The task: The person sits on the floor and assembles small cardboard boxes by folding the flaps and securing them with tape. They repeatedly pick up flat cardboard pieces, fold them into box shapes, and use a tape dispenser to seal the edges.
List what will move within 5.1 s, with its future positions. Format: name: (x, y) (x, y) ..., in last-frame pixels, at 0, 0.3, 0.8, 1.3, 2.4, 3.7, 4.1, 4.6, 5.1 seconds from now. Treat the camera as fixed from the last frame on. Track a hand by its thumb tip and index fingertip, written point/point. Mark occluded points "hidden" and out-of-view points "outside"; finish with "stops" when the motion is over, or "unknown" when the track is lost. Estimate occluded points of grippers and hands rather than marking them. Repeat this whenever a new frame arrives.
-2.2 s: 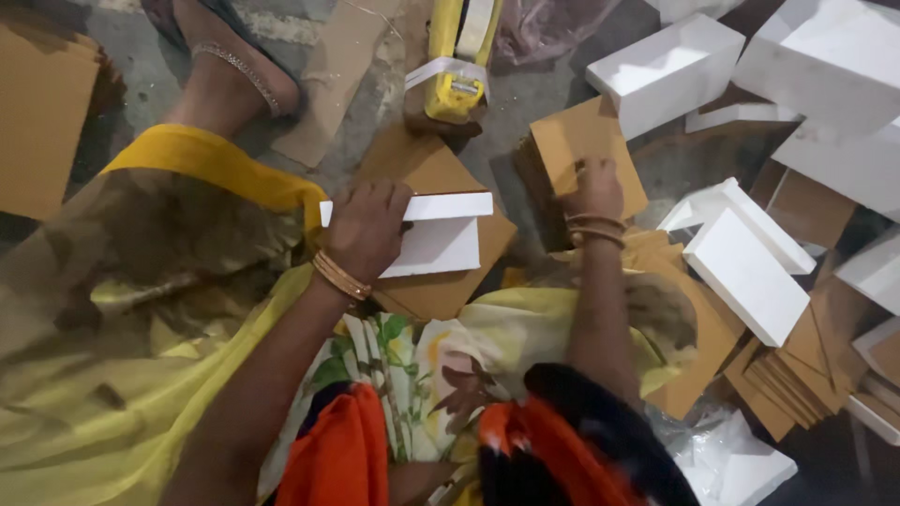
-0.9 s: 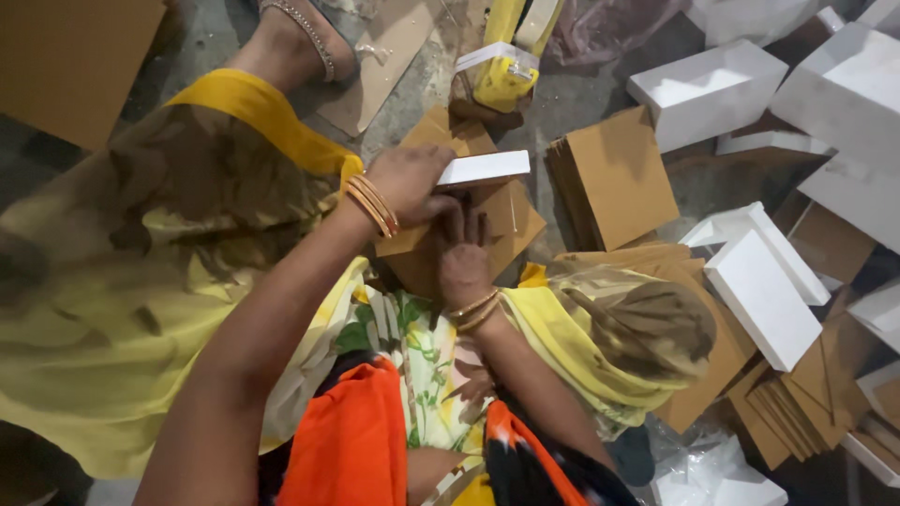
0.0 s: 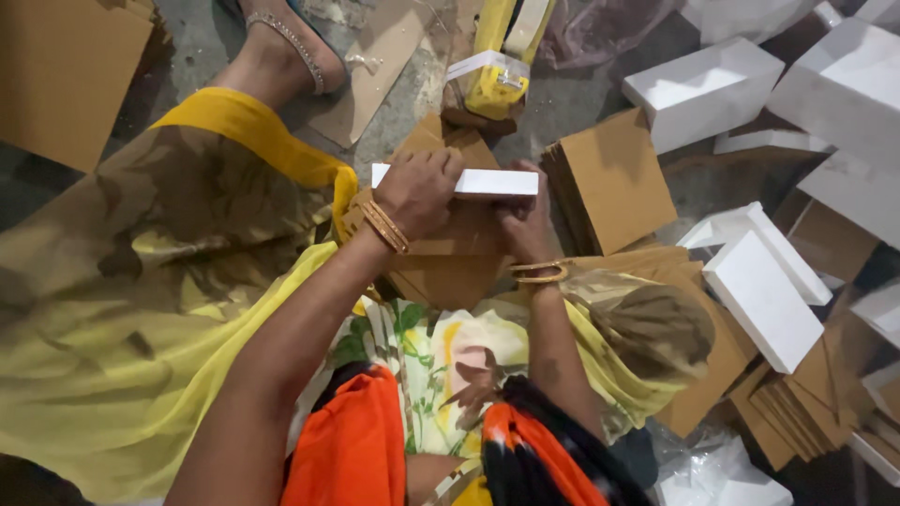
white folded box shell: (456, 184) (451, 170) (452, 165) (458, 156) (431, 169) (436, 156) stops
brown cardboard insert sheet: (453, 225) (451, 212) (453, 208) (457, 202) (437, 215) (443, 207) stops
left hand: (443, 195)/(456, 158) (448, 189)/(455, 151) (444, 181)/(456, 148) (450, 165)/(464, 134) (425, 172)/(437, 146) (432, 163)/(439, 145) (436, 164)/(444, 143) (436, 167)/(446, 146) (437, 171)/(447, 146)
right hand: (503, 208)/(518, 167) (501, 201)/(517, 158) (412, 299)/(422, 244) (447, 307)/(432, 246) (539, 177)/(542, 161) (501, 186)/(501, 182) (493, 191)/(495, 188) (508, 182)/(523, 165) (500, 119)/(516, 74)

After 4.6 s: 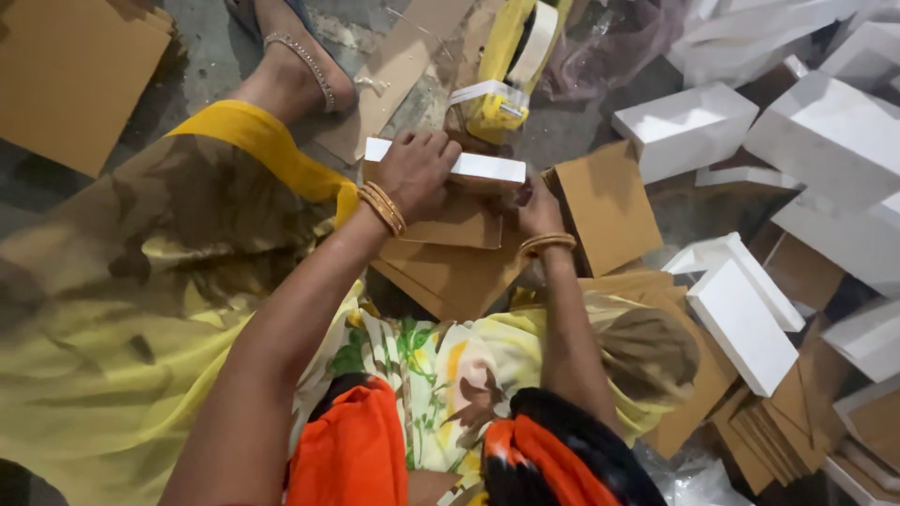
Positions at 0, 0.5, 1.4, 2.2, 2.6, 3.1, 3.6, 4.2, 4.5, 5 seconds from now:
white folded box shell: (447, 164) (447, 165) (450, 200) (482, 196) (525, 199) (529, 198) (538, 200) (520, 229) stops
brown cardboard insert sheet: (449, 215) (452, 217) (454, 251) (482, 241) (508, 241) (501, 239) (508, 240) (497, 266) stops
left hand: (440, 178)/(450, 158) (441, 182)/(452, 158) (452, 211)/(466, 190) (437, 194)/(460, 170) (458, 193)/(472, 166) (472, 203)/(476, 174) (456, 205)/(478, 163) (449, 230)/(468, 188) (456, 232)/(480, 190) (446, 230)/(463, 198)
right hand: (507, 195)/(522, 180) (503, 134)/(519, 92) (495, 235)/(504, 200) (517, 130)/(517, 134) (470, 216)/(467, 209) (496, 219)/(506, 213) (500, 139)/(531, 94) (483, 181)/(481, 158) (484, 184)/(480, 161) (476, 181)/(484, 151)

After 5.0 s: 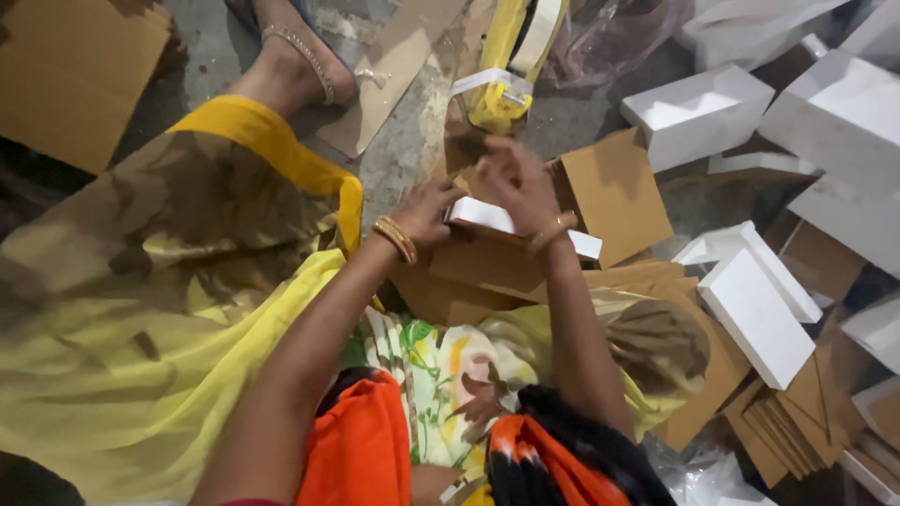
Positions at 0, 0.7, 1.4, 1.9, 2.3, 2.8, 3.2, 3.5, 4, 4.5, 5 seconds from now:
white folded box shell: (523, 229) (459, 181) (451, 162) (453, 162) (458, 164) (446, 162) (470, 218) (473, 185) (506, 204) (514, 193) (536, 188)
brown cardboard insert sheet: (496, 264) (471, 227) (458, 210) (458, 212) (462, 214) (453, 217) (459, 263) (468, 231) (489, 244) (491, 233) (516, 228)
left hand: (449, 225)/(465, 193) (456, 188)/(471, 161) (455, 167)/(462, 150) (460, 183)/(464, 154) (458, 175)/(470, 155) (451, 179)/(461, 156) (472, 222)/(490, 205) (473, 192)/(493, 173) (433, 197)/(446, 168) (444, 184)/(459, 161) (485, 185)/(481, 160)
right hand: (478, 176)/(486, 145) (550, 237)/(563, 220) (537, 126)/(533, 124) (498, 186)/(511, 188) (521, 195)/(538, 162) (501, 139)/(528, 93) (522, 210)/(535, 167) (529, 175)/(540, 141) (565, 213)/(562, 166) (523, 157)/(519, 157) (479, 203)/(475, 199)

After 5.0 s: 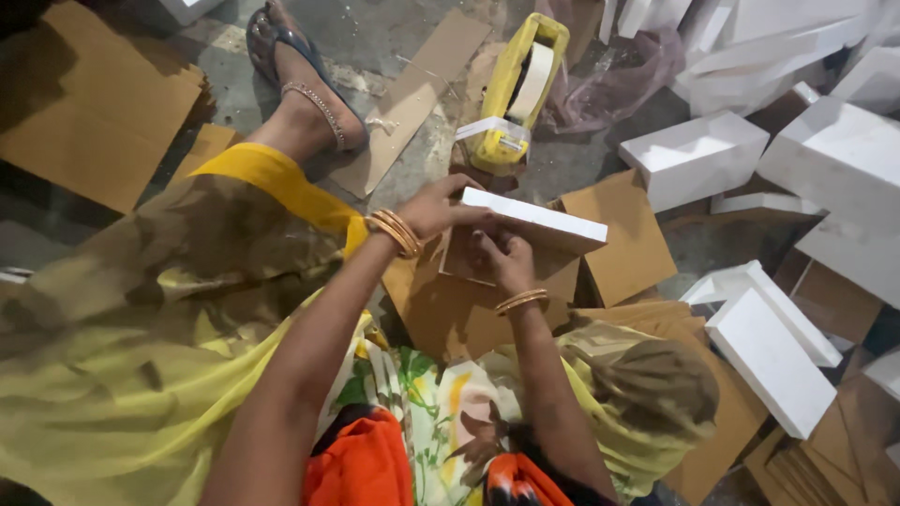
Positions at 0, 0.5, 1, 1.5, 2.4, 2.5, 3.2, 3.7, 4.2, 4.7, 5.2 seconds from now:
white folded box shell: (533, 219) (530, 220) (530, 224) (526, 248) (526, 242) (527, 246) (665, 174) hidden hidden hidden hidden
brown cardboard insert sheet: (516, 259) (507, 259) (504, 261) (506, 286) (502, 277) (501, 279) (684, 206) hidden hidden hidden hidden
white folded box shell: (693, 157) (693, 157) (693, 157) (693, 157) (693, 157) (693, 157) (693, 157) (693, 157) (693, 157) (693, 157) (715, 139)
stack of brown cardboard sheets: (464, 305) (464, 305) (464, 305) (464, 305) (464, 305) (464, 305) (464, 305) (464, 305) (454, 267) (437, 251) (460, 254)
left hand: (483, 218)/(480, 195) (461, 222)/(472, 196) (451, 220)/(472, 186) (456, 239)/(471, 218) (492, 248)/(496, 186) (490, 252)/(486, 194) (441, 269)/(437, 237) (434, 265)/(425, 224) (429, 260)/(405, 217) (407, 262)/(370, 214) (445, 237)/(442, 182)
right hand: (479, 235)/(476, 232) (526, 207)/(534, 194) (493, 183)/(520, 128) (500, 222)/(494, 194) (527, 267)/(521, 230) (525, 249)/(519, 227) (666, 220)/(690, 215) (508, 220)/(537, 181) (510, 257)/(526, 220) (471, 236)/(498, 198) (687, 162)/(720, 168)

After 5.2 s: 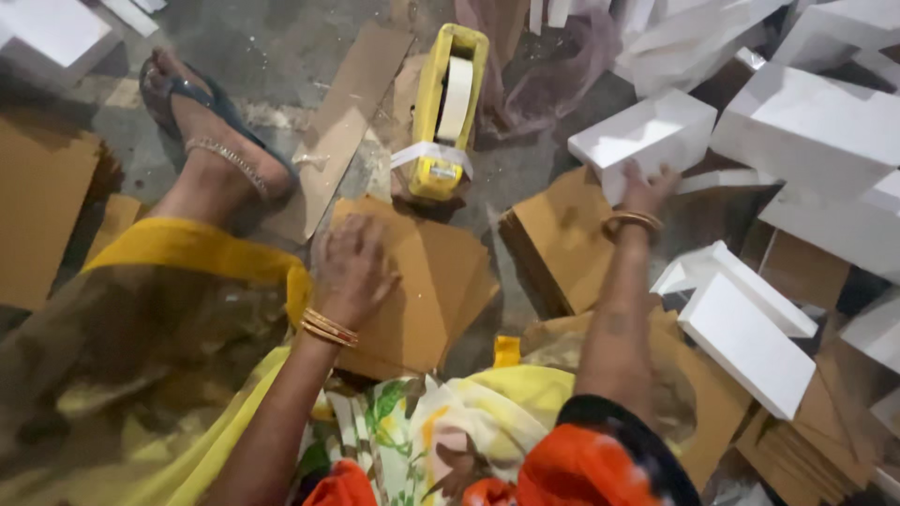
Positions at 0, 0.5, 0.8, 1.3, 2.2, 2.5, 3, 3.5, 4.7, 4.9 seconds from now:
white folded box shell: (643, 141) (672, 116) (648, 102) (379, 402) (352, 337) (385, 335) (404, 307) (399, 311) (403, 310) (407, 308)
left hand: (394, 274)/(379, 222) (414, 278)/(418, 217) (409, 282)/(419, 227) (388, 243)/(389, 233) (397, 279)/(398, 250) (387, 270)/(391, 244) (375, 265)/(354, 237) (370, 268)/(348, 240) (375, 273)/(358, 242) (413, 272)/(408, 239)
right hand: (631, 157)/(666, 156) (675, 130)/(668, 129) (610, 164)/(638, 144) (400, 397)/(395, 352) (414, 319)/(422, 287) (435, 278)/(438, 245) (461, 257)/(478, 229) (467, 248)/(467, 227) (484, 250)/(480, 240) (477, 252)/(474, 241)

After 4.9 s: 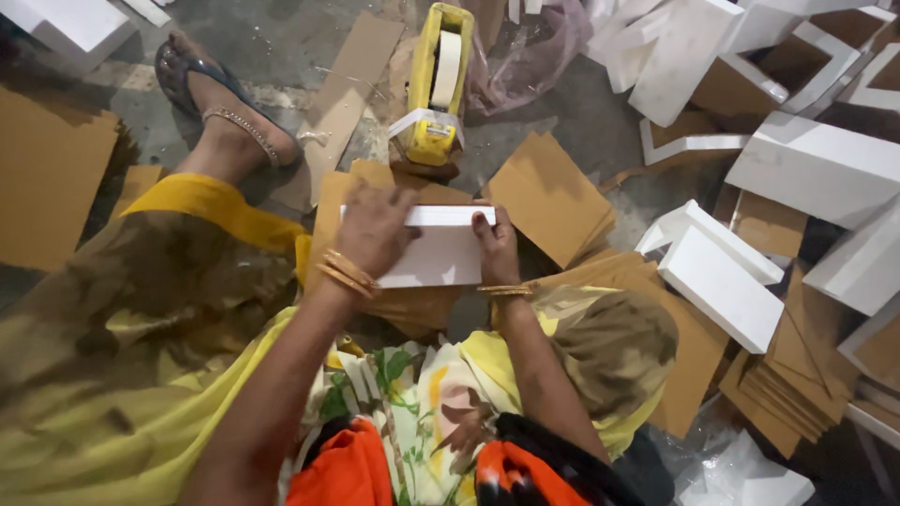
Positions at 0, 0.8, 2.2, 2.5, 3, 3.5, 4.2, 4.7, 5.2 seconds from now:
white folded box shell: (423, 243) (424, 236) (423, 215) (423, 215) (394, 186) (395, 185) (398, 184) (396, 184) (406, 201)
brown cardboard insert sheet: (548, 198) (556, 172) (425, 253) (428, 253) (409, 228) (404, 227) (411, 225) (407, 222) (415, 239)
left hand: (419, 234)/(413, 202) (432, 229)/(421, 204) (413, 235)/(415, 201) (420, 239)/(417, 201) (394, 187)/(397, 171) (395, 191)/(398, 168) (399, 188)/(397, 168) (397, 189)/(400, 171) (406, 204)/(412, 181)
right hand: (479, 216)/(475, 208) (544, 202)/(545, 179) (469, 257)/(463, 241) (491, 215)/(484, 206) (456, 194)/(467, 179) (454, 116)/(455, 120) (457, 207)/(468, 206) (472, 162)/(475, 133) (458, 184)/(476, 140)

